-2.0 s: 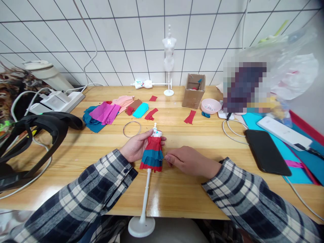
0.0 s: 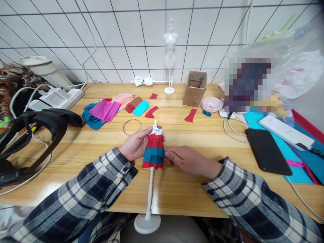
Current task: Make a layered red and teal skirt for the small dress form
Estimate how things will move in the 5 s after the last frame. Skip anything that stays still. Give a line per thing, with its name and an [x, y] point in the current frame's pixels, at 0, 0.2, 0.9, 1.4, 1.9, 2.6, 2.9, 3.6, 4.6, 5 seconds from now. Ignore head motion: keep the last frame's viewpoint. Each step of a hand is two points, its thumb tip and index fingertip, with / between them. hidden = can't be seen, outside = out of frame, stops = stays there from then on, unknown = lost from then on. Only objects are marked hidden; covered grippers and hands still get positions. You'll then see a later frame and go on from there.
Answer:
small black thread snips: [168, 158] [168, 158] [174, 151] [175, 149] [176, 147] [175, 146] [177, 145] [170, 157] [168, 158] [177, 160]
right hand: [165, 154]/[170, 166] [165, 155]/[171, 166] [171, 154]/[174, 160] [166, 159]/[166, 158] [168, 154]/[173, 157] [169, 155]/[171, 156] [169, 150]/[174, 155] [166, 150]/[172, 165] [165, 152]/[170, 164] [169, 150]/[174, 166]

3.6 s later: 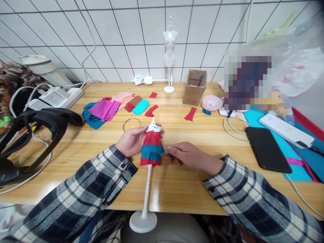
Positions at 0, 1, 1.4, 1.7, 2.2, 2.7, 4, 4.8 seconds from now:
small white dress form with red and teal skirt: [151, 155] [152, 155] [152, 157] [149, 157] [151, 157] [152, 157] [154, 158] [158, 158]
small black thread snips: [169, 155] [167, 156] [176, 158] [166, 150] [167, 159] [167, 156] [165, 157] [172, 150]
left hand: [149, 127]/[160, 126] [150, 128]/[161, 125] [150, 130]/[159, 127] [151, 129]/[156, 128] [153, 135]/[157, 128] [156, 135]/[158, 128] stops
right hand: [166, 148]/[171, 163] [164, 151]/[170, 162] [168, 149]/[173, 164] [168, 151]/[164, 151] [166, 146]/[173, 161] [166, 145]/[171, 159] [164, 146]/[171, 159] [170, 139]/[172, 153]

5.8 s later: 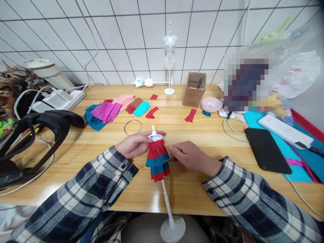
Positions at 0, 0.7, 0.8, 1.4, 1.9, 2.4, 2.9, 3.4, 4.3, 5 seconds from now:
small black thread snips: [172, 160] [170, 161] [169, 162] [170, 161] [174, 157] [175, 153] [174, 156] [171, 157] stops
left hand: [155, 141]/[163, 134] [157, 140]/[164, 134] [157, 140]/[164, 134] [157, 140]/[164, 134] [154, 138]/[164, 133] [151, 136]/[162, 130] stops
right hand: [169, 149]/[179, 159] [168, 151]/[177, 161] [167, 151]/[176, 160] [167, 152]/[175, 160] [171, 146]/[177, 158] [173, 143]/[178, 156] [172, 145]/[178, 157] stops

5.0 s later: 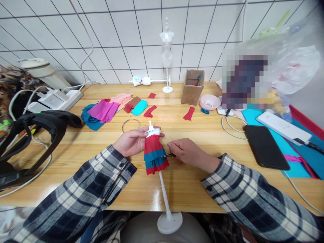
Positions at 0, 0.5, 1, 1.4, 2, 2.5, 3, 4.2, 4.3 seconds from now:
small white dress form with red and teal skirt: [156, 160] [156, 160] [152, 165] [144, 169] [152, 159] stops
small black thread snips: [170, 155] [169, 157] [172, 144] [170, 145] [173, 154] [170, 158] [171, 155] stops
left hand: [148, 136]/[159, 129] [149, 135]/[159, 129] [147, 134]/[156, 135] [146, 139]/[156, 132] [152, 135]/[156, 127] stops
right hand: [168, 144]/[176, 156] [167, 146]/[177, 157] [167, 150]/[167, 149] [169, 140]/[169, 150] [169, 142]/[175, 155] stops

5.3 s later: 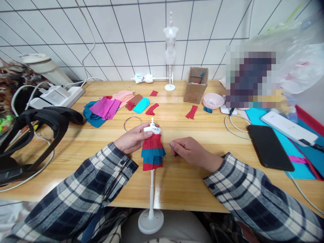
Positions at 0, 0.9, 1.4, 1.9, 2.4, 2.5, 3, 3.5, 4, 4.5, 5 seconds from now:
small white dress form with red and teal skirt: [152, 158] [158, 159] [158, 159] [158, 159] [158, 159] [158, 159] [158, 159] [159, 157] stops
small black thread snips: [175, 155] [171, 160] [171, 160] [171, 159] [170, 159] [169, 159] [170, 159] [170, 153] [176, 152] [174, 154] [175, 155]
right hand: [170, 144]/[176, 156] [167, 148]/[176, 160] [167, 148]/[178, 160] [167, 148]/[176, 159] [166, 148]/[176, 158] [166, 148]/[176, 158] [166, 148]/[175, 158] [168, 160]/[168, 152] [175, 159]/[173, 152] [172, 161]/[172, 155] [172, 160]/[172, 158]

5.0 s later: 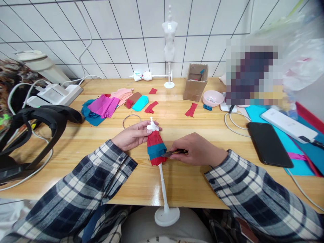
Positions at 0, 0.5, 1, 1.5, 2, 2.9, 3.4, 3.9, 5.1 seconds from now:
small white dress form with red and teal skirt: [157, 153] [158, 153] [158, 154] [158, 154] [157, 155] [157, 155] [157, 155] [153, 158] [149, 156]
small black thread snips: [174, 153] [174, 152] [169, 156] [165, 156] [166, 155] [166, 155] [171, 155] stops

